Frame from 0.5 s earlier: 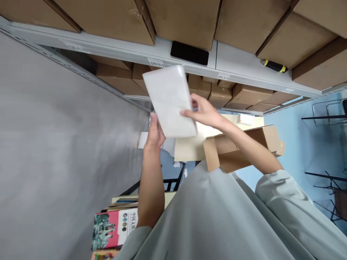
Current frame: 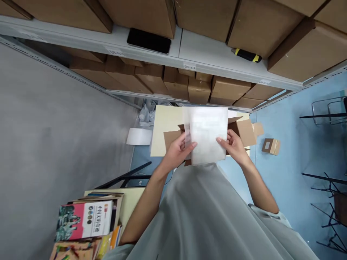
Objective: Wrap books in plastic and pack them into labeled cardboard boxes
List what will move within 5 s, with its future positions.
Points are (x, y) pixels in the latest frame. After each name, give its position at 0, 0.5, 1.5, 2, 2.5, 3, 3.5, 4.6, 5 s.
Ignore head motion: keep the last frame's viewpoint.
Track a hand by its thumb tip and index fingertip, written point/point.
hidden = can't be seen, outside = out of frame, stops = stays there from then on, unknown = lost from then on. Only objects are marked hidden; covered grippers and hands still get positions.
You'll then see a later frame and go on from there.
long cardboard box: (234, 130) (226, 143) (211, 142) (211, 140) (209, 137) (213, 134) (211, 137) (207, 137) (206, 136)
white plastic-wrapped book: (207, 135) (227, 126) (211, 140) (207, 138) (207, 138) (207, 138) (207, 138) (207, 138) hidden
left hand: (198, 142)/(199, 129) (214, 145)/(210, 129) (207, 140)/(212, 136) (200, 159)/(196, 141) (178, 151)/(164, 142) (192, 157)/(189, 149) (190, 154)/(189, 156) (191, 145)/(173, 118) (188, 137)/(187, 131)
right hand: (217, 137)/(219, 135) (233, 158)/(229, 156) (229, 161)/(222, 160) (230, 157)/(228, 152) (235, 120)/(234, 118) (230, 110)/(237, 120) (245, 130)/(244, 131) (235, 129)/(233, 129) (229, 137)/(228, 134)

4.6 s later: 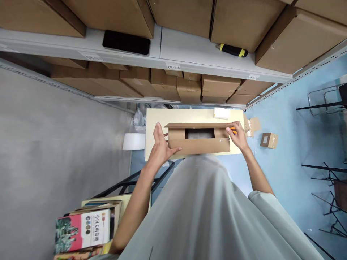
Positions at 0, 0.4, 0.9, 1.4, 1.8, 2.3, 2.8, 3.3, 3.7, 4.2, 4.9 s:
orange and blue tape dispenser: (234, 131) (234, 131) (235, 131) (241, 125) (197, 141) (193, 143) (193, 146) (194, 148) (190, 146) (192, 138) (189, 138)
left hand: (182, 147)/(160, 122) (179, 140)/(178, 133) (179, 137)/(177, 132) (179, 137)/(178, 132) (177, 142)/(179, 134) (169, 142)/(174, 137) (176, 143)/(182, 145) (182, 146)/(184, 146) (175, 142)/(176, 142) (152, 138)/(154, 139) (165, 137)/(167, 138)
right hand: (226, 128)/(225, 128) (221, 136)/(221, 133) (233, 136)/(235, 133) (239, 130)/(242, 132) (194, 146)/(209, 146) (187, 148)/(204, 144) (188, 153)/(204, 148) (190, 155)/(204, 149) (184, 152)/(202, 148) (188, 144)/(204, 141) (181, 142)/(200, 141)

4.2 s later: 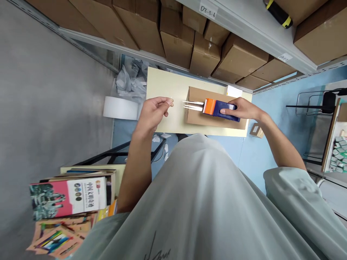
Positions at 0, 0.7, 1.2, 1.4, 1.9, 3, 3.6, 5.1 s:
long cardboard box: (215, 107) (215, 107) (214, 110) (216, 110) (216, 112) (227, 110) stops
orange and blue tape dispenser: (220, 109) (215, 109) (214, 111) (216, 111) (244, 109) (264, 117) (263, 118) (257, 121)
left hand: (171, 102)/(172, 104) (179, 105)/(180, 106) (195, 110)/(182, 90) (211, 130)/(202, 96) (210, 127)/(199, 98) (215, 126)/(196, 96) stops
right hand: (220, 114)/(231, 114) (209, 111)/(225, 114) (209, 113)/(224, 117) (209, 112)/(224, 116) (238, 112)/(248, 112) (263, 119)/(266, 120) (262, 120)/(263, 122) (252, 121)/(254, 122)

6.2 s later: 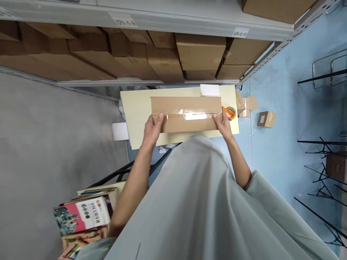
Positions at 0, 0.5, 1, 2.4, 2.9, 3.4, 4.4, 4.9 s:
long cardboard box: (188, 114) (180, 121) (175, 121) (169, 124) (170, 126) (172, 119) (169, 117) (169, 117)
right hand: (214, 113)/(218, 105) (209, 117)/(209, 112) (198, 115)/(210, 106) (204, 126)/(204, 117) (205, 128)/(207, 130) (200, 134)/(202, 125) (202, 98)/(203, 85) (202, 99)/(203, 87)

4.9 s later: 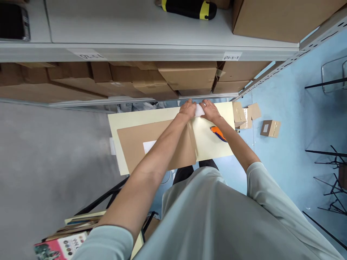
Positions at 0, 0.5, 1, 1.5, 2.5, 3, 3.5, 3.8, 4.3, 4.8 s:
white adhesive label: (199, 110) (203, 107) (220, 108) (232, 113) (148, 173) (122, 187) (120, 190) (119, 190) (131, 189) (145, 164)
label backing paper: hidden hidden hidden hidden hidden hidden hidden hidden (119, 184) (107, 172)
left hand: (193, 113)/(196, 106) (205, 100)/(201, 107) (208, 115)/(212, 106) (208, 114)/(212, 106) (109, 189)/(134, 175) (84, 220)/(105, 203) (94, 218)/(117, 198) (116, 209)/(126, 196) (124, 200)/(127, 194) (78, 183)/(87, 181)
right hand: (198, 118)/(198, 106) (194, 112)/(204, 97) (228, 103)/(228, 106) (239, 110)/(238, 114) (162, 177)/(168, 166) (136, 193)/(150, 176) (136, 188)/(141, 182) (126, 195)/(128, 193) (138, 187)/(143, 187) (160, 172)/(167, 168)

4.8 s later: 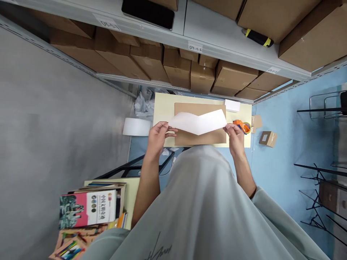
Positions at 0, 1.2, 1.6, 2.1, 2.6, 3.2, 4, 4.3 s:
white adhesive label: (212, 121) (197, 122) (201, 120) (209, 123) (208, 126) (204, 124) (199, 138) (203, 135)
left hand: (170, 123)/(167, 127) (143, 84)/(141, 81) (193, 124)/(192, 121) (204, 124)/(194, 118) (204, 127)/(198, 129) (201, 129)/(197, 133) (188, 134)/(186, 134) (192, 135)/(188, 132)
right hand: (226, 125)/(225, 128) (202, 132)/(203, 134) (204, 133)/(204, 132) (217, 138)/(211, 139) (219, 137)/(218, 136) (212, 131)/(212, 135) (216, 140)/(212, 140) (215, 135)/(217, 133)

